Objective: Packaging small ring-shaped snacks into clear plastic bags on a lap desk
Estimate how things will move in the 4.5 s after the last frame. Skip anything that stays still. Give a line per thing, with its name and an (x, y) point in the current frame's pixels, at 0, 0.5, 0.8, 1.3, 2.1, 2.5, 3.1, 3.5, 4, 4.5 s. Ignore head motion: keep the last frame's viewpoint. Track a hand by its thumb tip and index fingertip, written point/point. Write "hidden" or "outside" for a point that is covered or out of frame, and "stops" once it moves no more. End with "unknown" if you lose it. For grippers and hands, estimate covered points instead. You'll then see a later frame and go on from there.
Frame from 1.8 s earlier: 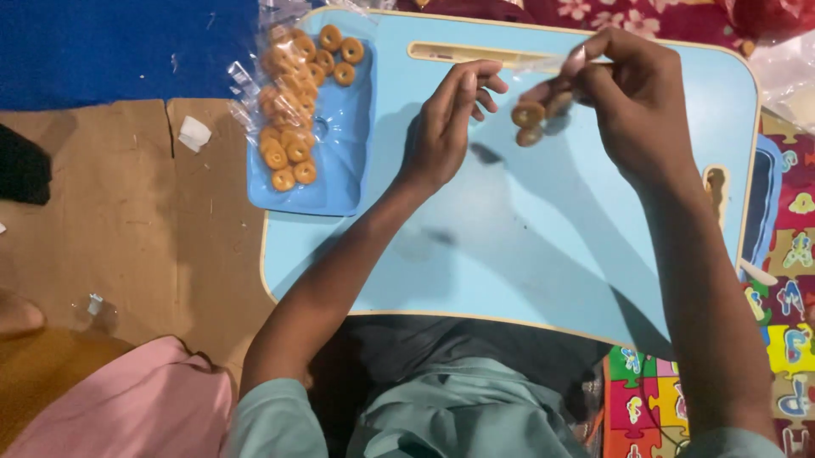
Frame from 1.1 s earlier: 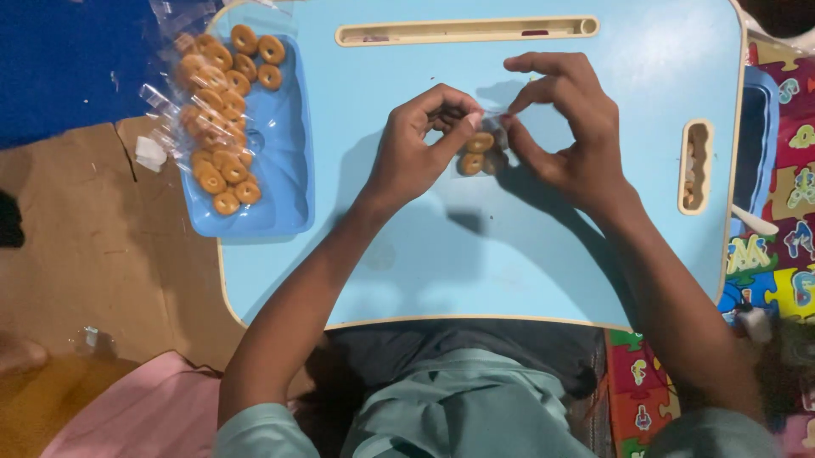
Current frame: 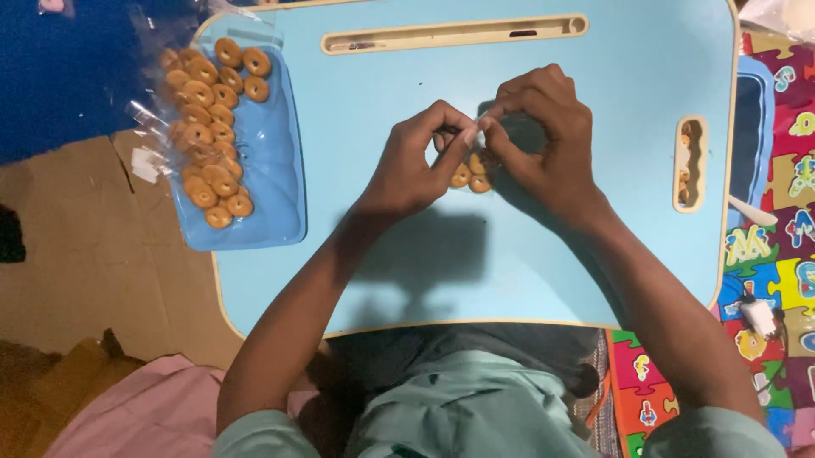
clear bag of ring snacks: (470, 169) (473, 157) (477, 149) (471, 134) (483, 136) (480, 135) (470, 135) (477, 130) (482, 133) (475, 142)
left hand: (474, 134)/(470, 142) (465, 129)/(462, 137) (475, 133)/(466, 124) (466, 119)/(457, 112) (488, 163)/(479, 116) (474, 150)/(476, 117) (485, 147)/(462, 136) (472, 144)/(472, 129) (474, 146)/(467, 134) (469, 129)/(466, 131)
right hand: (485, 118)/(492, 124) (793, 1)/(766, 22) (753, 27)/outside outside/(769, 17) (483, 151)/(487, 127) (491, 126)/(479, 119) (484, 133)/(477, 108) (484, 134)/(484, 119) (476, 135)/(483, 131) (470, 141)/(486, 138)

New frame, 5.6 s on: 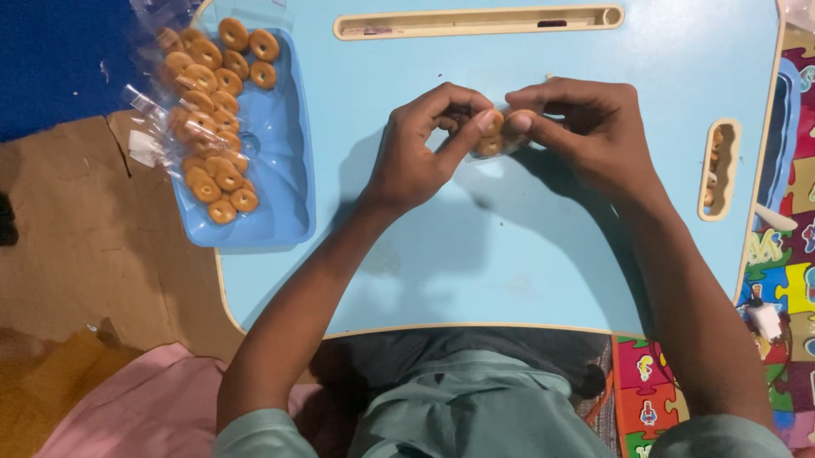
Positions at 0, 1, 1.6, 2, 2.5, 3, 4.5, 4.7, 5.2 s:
clear bag of ring snacks: (494, 132) (507, 129) (508, 134) (509, 134) (509, 131) (503, 123) (527, 120) (523, 110) hidden
left hand: (488, 118)/(490, 118) (476, 112)/(491, 99) (471, 114)/(492, 110) (473, 116)/(491, 112) (493, 121)/(494, 109) (494, 121)/(497, 126) (456, 89)/(473, 67) (375, 58)/(388, 34) (413, 75)/(413, 47)
right hand: (516, 123)/(508, 100) (540, 101)/(535, 98) (554, 99)/(538, 108) (562, 105)/(538, 113) (523, 125)/(536, 111) (524, 104)/(542, 60) (537, 102)/(546, 137) (556, 126)/(534, 131) (508, 109)/(489, 85)

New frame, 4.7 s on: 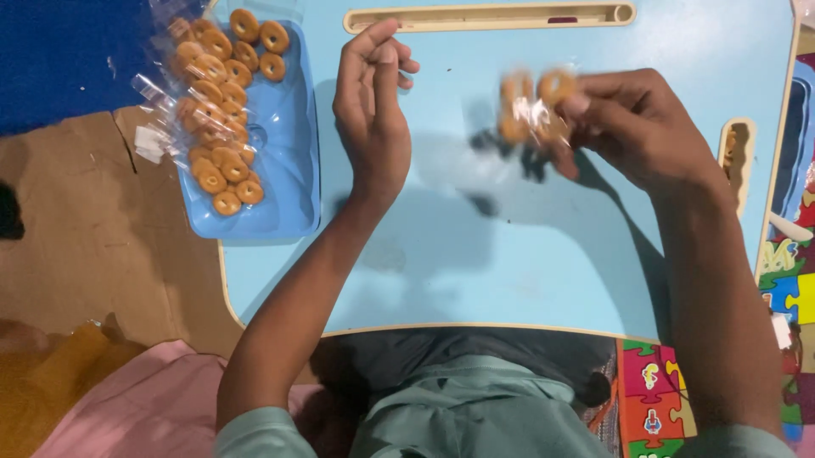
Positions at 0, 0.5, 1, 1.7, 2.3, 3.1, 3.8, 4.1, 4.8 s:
clear bag of ring snacks: (259, 45) (259, 45) (375, 85) (532, 139) (504, 143) (506, 152) (499, 157) (513, 154) (501, 132)
left hand: (387, 51)/(401, 28) (424, 70)/(425, 42) (454, 98)/(437, 85) (509, 130)/(505, 75) (481, 108)/(488, 84) (490, 116)/(494, 57) (487, 120)/(497, 75) (487, 122)/(492, 88) (487, 108)/(489, 104)
right hand: (568, 124)/(545, 129) (520, 106)/(500, 82) unknown

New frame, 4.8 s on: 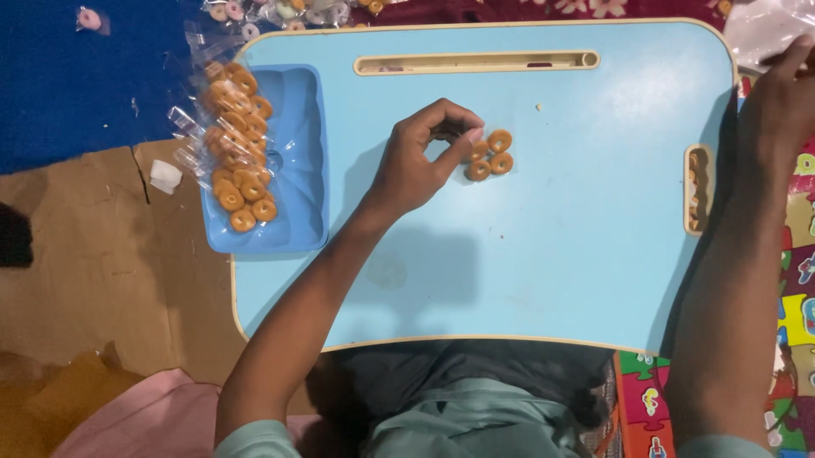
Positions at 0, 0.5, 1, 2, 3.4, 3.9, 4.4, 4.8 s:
left hand: (476, 134)/(478, 132) (473, 120)/(472, 128) (479, 128)/(479, 130) (483, 138)/(480, 112) (472, 128)/(472, 121) (473, 136)/(480, 131) (469, 138)/(484, 137) (479, 142)/(483, 128)
right hand: (796, 41)/(788, 43) (721, 66)/outside (510, 145)/(506, 111) (503, 152)/(498, 123) (516, 130)/(509, 115) (532, 127)/(523, 126) (538, 130)/(529, 131) (520, 133)/(523, 119)

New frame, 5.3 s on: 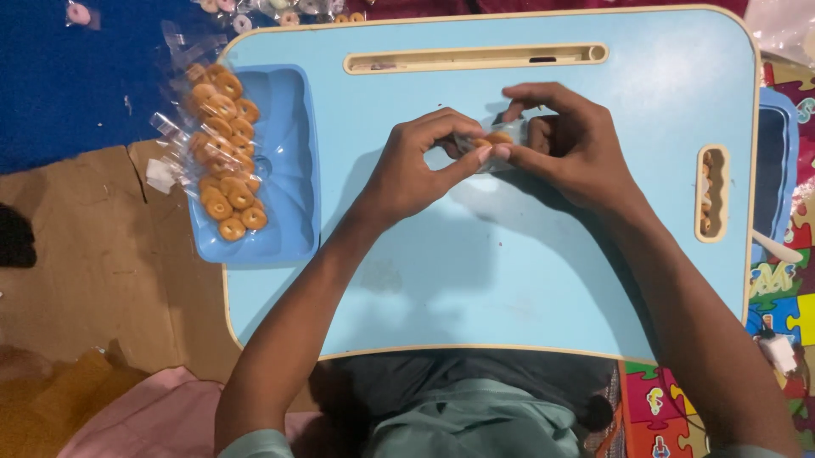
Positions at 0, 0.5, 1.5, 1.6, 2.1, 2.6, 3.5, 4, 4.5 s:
clear bag of ring snacks: (494, 146) (485, 154) (483, 161) (485, 155) (518, 177) hidden hidden hidden hidden
left hand: (488, 154)/(488, 143) (489, 161)/(486, 147) (483, 140)/(488, 144) (480, 133)/(487, 138) (439, 105)/(444, 70) (415, 99)/(406, 62) (439, 127)/(437, 106) (453, 116)/(449, 107) (450, 121)/(442, 124)
right hand: (500, 149)/(506, 102) (497, 156)/(494, 140) (504, 157)/(490, 145) (507, 154)/(490, 142) (530, 157)/(521, 161) (554, 98)/(537, 70) (232, 41)/(253, 32) unknown

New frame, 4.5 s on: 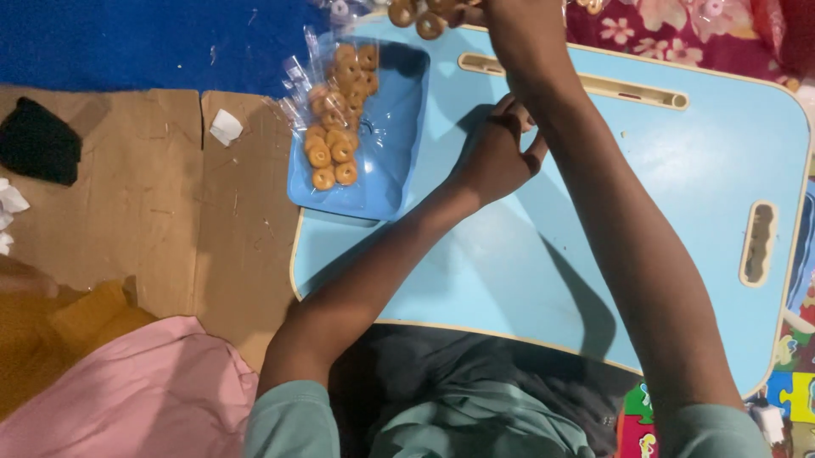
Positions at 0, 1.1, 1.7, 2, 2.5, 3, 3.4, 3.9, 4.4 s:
clear bag of ring snacks: hidden (607, 172) (602, 181) (611, 181) (620, 183) (618, 189) (616, 165) (610, 165) (608, 165)
left hand: (541, 133)/(532, 135) (588, 163)/(594, 152) (587, 159)/(583, 175) (588, 165)/(588, 177) (592, 169)/(594, 181) (594, 175)/(587, 189) (579, 150)/(583, 165) (575, 145)/(580, 155) (574, 144)/(579, 154)

